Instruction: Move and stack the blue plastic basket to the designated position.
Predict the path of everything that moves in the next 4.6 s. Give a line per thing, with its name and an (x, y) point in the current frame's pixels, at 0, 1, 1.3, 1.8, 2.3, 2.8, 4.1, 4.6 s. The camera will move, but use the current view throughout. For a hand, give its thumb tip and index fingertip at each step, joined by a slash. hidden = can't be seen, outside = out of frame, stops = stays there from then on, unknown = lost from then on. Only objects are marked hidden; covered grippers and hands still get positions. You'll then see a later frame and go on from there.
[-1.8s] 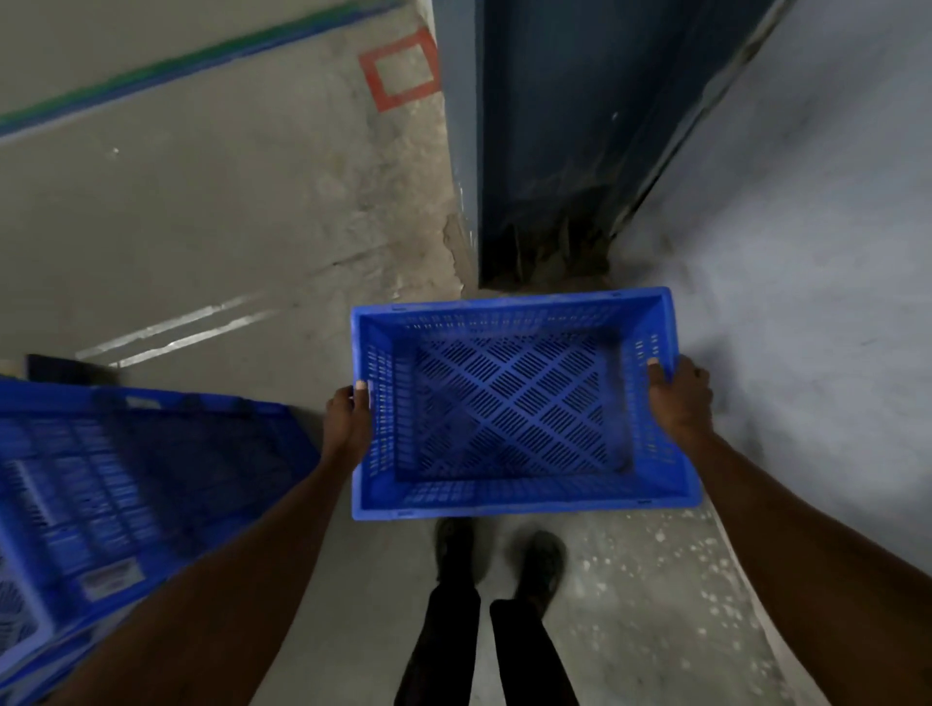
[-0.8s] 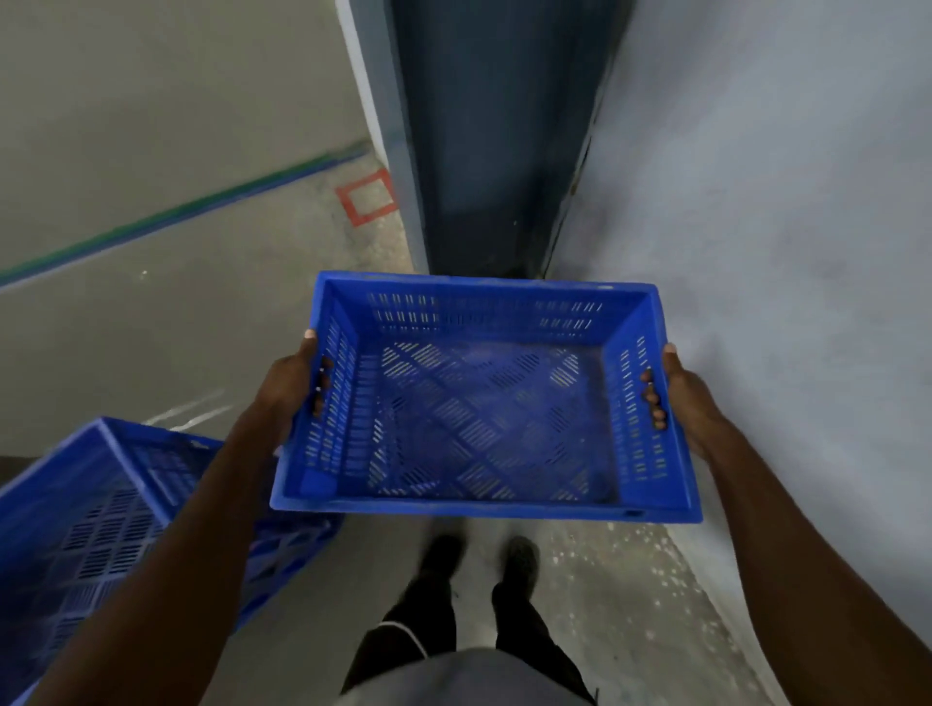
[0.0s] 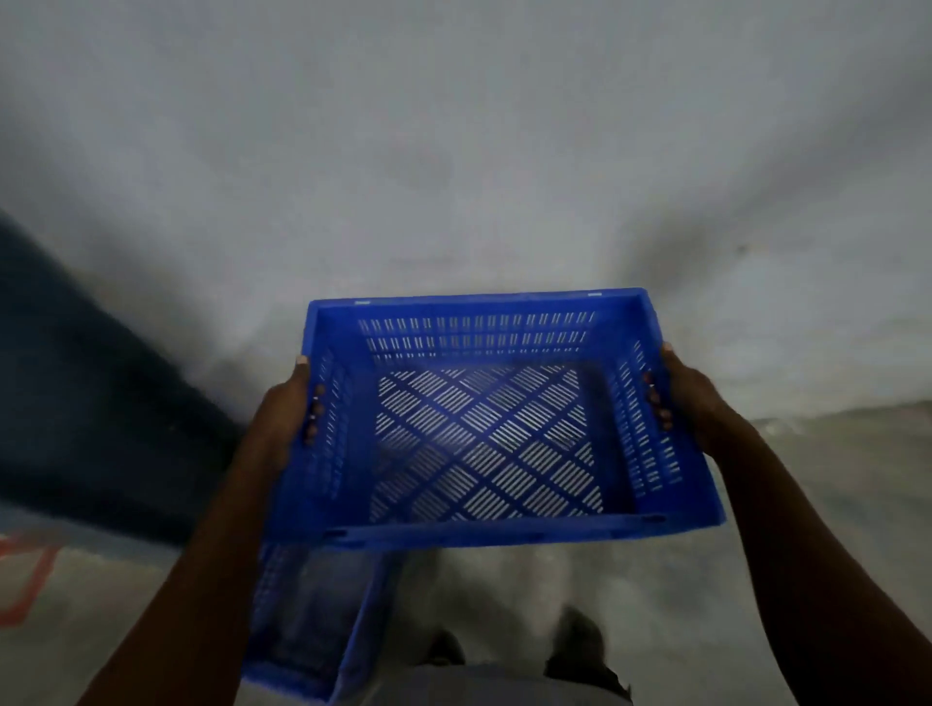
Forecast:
blue plastic basket with clean lattice bottom: (488, 422) outside outside outside outside outside outside outside
left hand: (306, 352)/(323, 393) outside outside outside outside outside outside outside
right hand: (663, 336)/(647, 384) outside outside unknown

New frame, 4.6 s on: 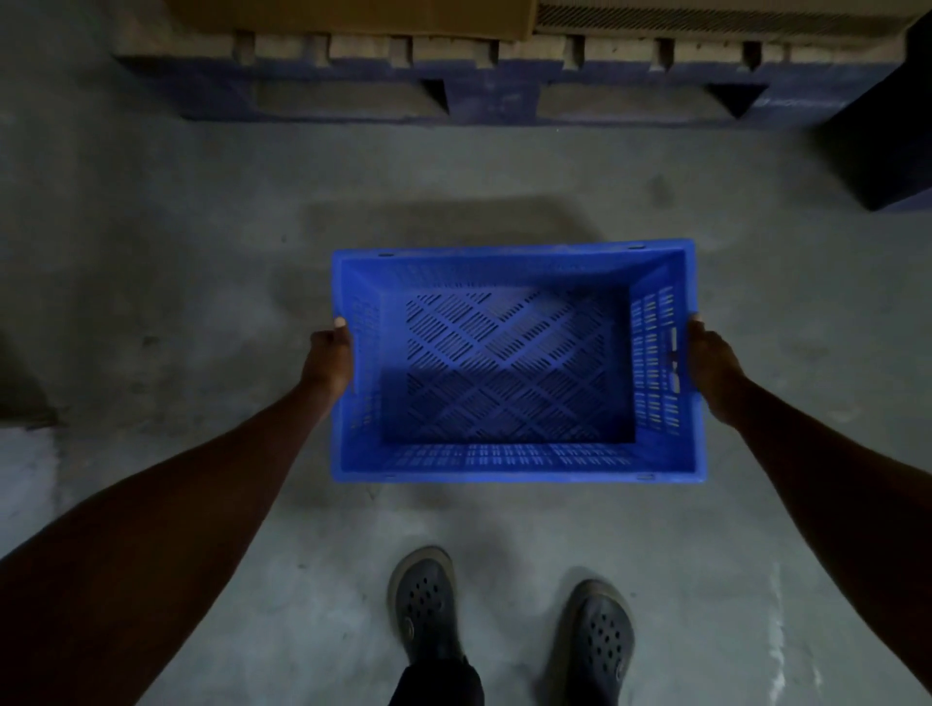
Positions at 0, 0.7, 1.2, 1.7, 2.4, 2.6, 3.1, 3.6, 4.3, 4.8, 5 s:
blue plastic basket with clean lattice bottom: (517, 364) (489, 391) stops

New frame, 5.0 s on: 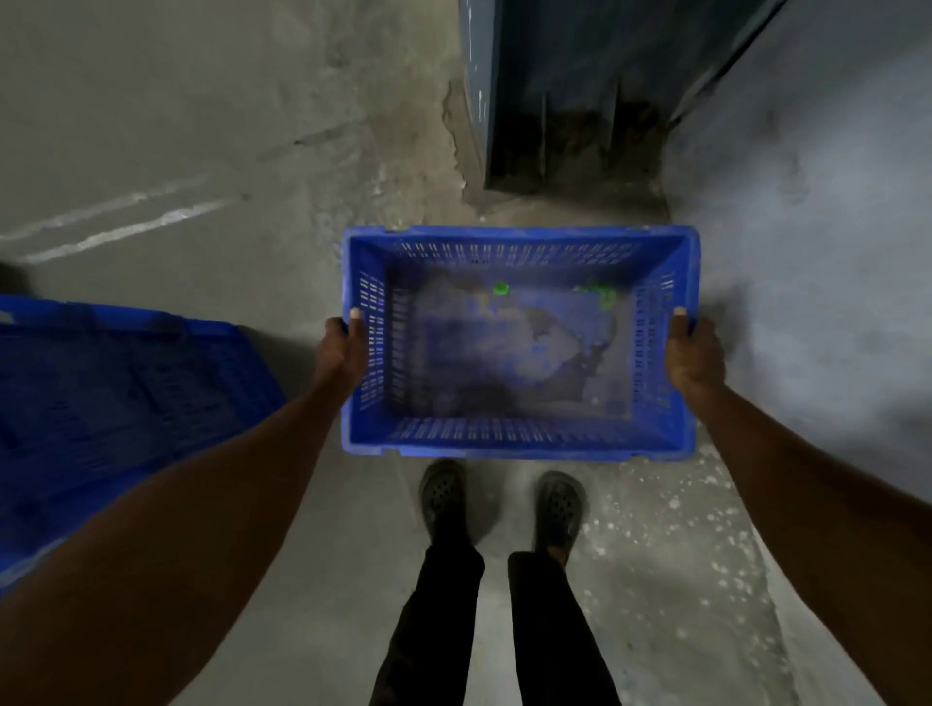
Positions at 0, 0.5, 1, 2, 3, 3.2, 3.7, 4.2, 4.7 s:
blue plastic basket with stained solid bottom: (520, 344) (527, 355) hidden hidden hidden hidden hidden hidden outside
left hand: (357, 305)/(358, 338) (319, 293)/(339, 338) unknown
right hand: (677, 311)/(681, 331) (753, 301)/(721, 343) unknown

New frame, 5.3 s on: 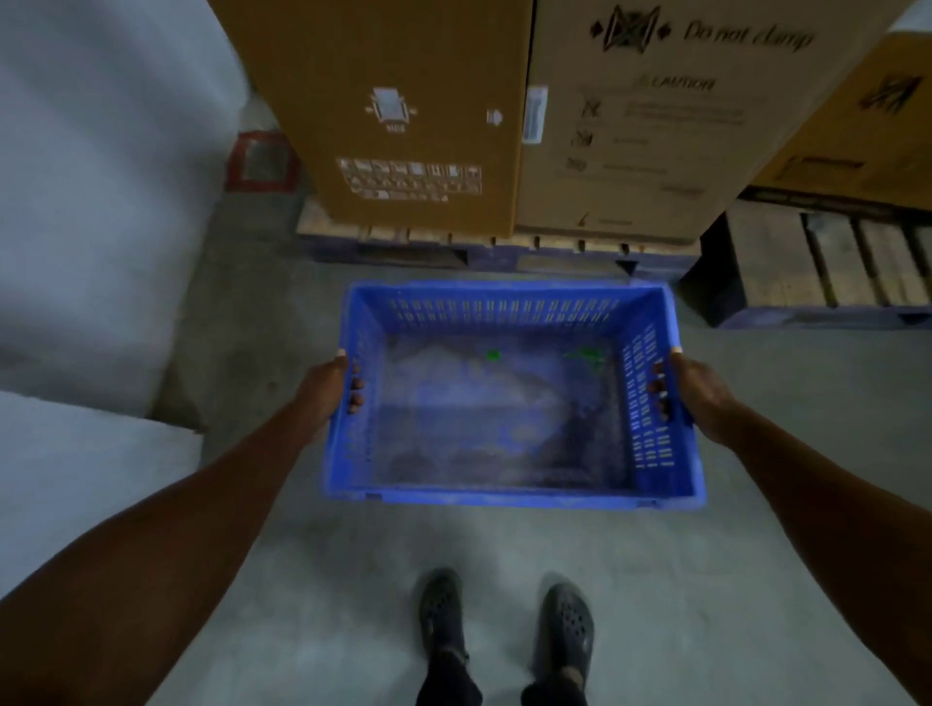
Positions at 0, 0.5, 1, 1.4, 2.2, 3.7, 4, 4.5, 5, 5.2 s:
blue plastic basket with stained solid bottom: (513, 396) (499, 389) (497, 378) (496, 378) (466, 374) hidden hidden hidden hidden hidden
left hand: (340, 353)/(356, 374) (371, 359)/(384, 372) (372, 348)/(387, 362) (382, 355)/(378, 366) (345, 414)/(279, 344) unknown
right hand: (672, 349)/(657, 377) (617, 355)/(604, 377) (614, 346)/(599, 368) (605, 355)/(605, 371) (568, 370)/(614, 281) unknown

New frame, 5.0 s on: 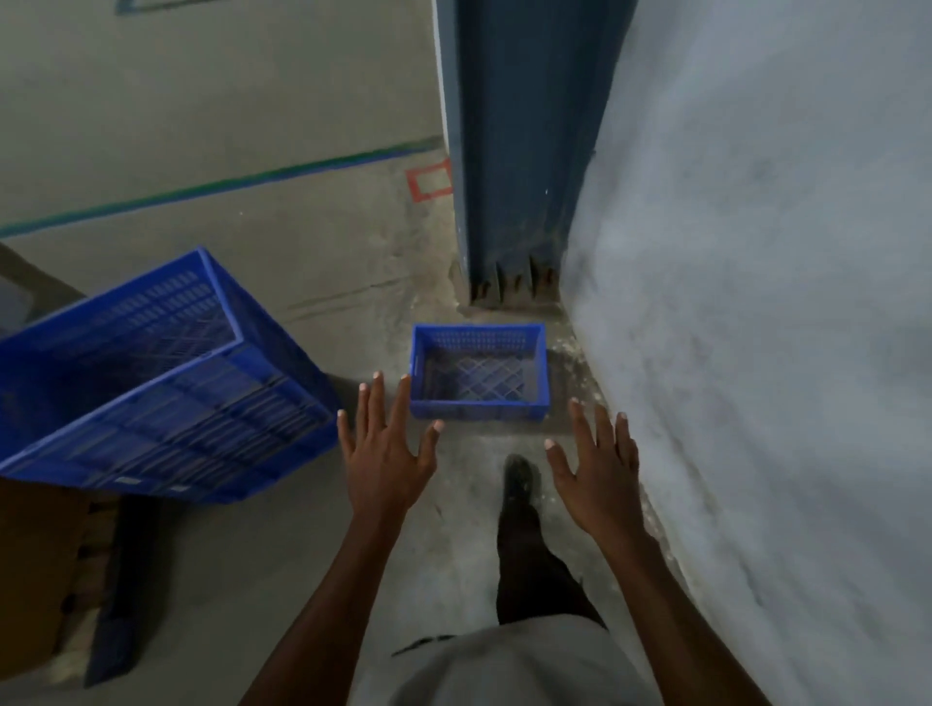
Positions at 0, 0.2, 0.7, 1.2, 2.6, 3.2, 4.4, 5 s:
blue plastic basket with dirty lattice bottom: (479, 373) (479, 373) (479, 373) (481, 372) (505, 218) (558, 314) outside hidden
left hand: (435, 423)/(400, 378) (443, 348)/(418, 322) (433, 350)/(426, 348) (423, 352)/(415, 362) (377, 113)/(383, 151) (519, 120)/(504, 162) unknown
right hand: (554, 443)/(580, 401) (536, 358)/(554, 332) (525, 353)/(535, 353) (537, 349)/(540, 366) (661, 164)/(637, 198) (744, 407)/(677, 432) unknown

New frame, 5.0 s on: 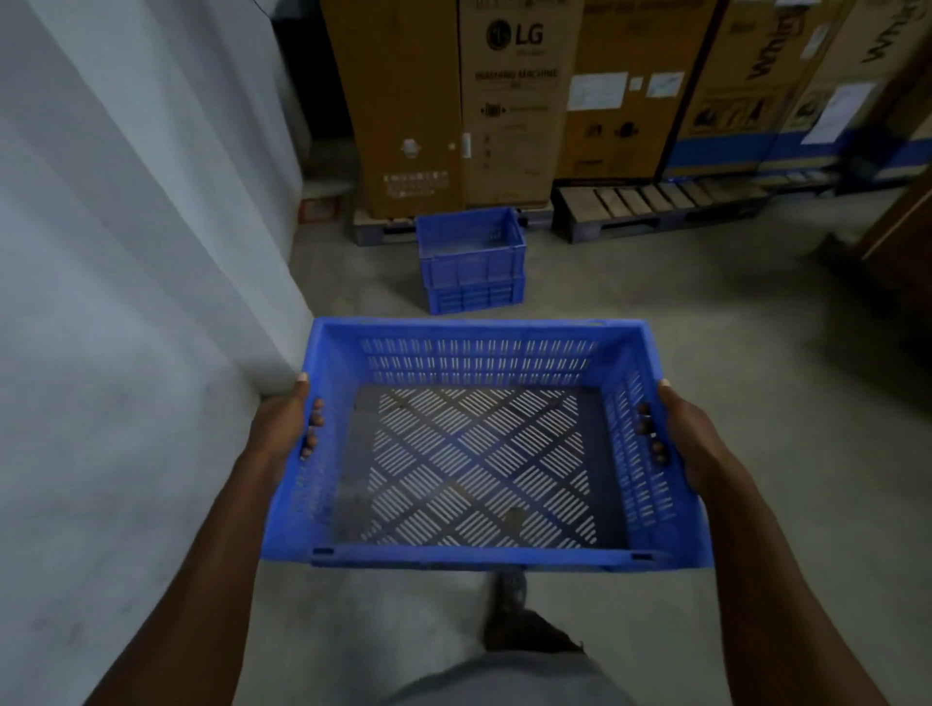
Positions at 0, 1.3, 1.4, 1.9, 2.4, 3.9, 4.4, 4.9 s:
blue plastic basket with dirty lattice bottom: (485, 448) (485, 120) (484, 121) (470, 169) (472, 185) (470, 188) (468, 176) (468, 176)
left hand: (305, 372)/(324, 405) (406, 127)/(413, 137) (408, 131)/(416, 140) (408, 179)/(414, 188) (414, 194)/(420, 202) (411, 197)/(416, 206) (429, 188)/(418, 182) (435, 140)/(419, 134)
right hand: (661, 378)/(639, 414) (551, 119)/(547, 137) (546, 121)/(542, 137) (522, 164)/(519, 176) (522, 179)/(518, 191) (519, 179)/(516, 189) (508, 178)/(516, 173) (484, 134)/(489, 125)

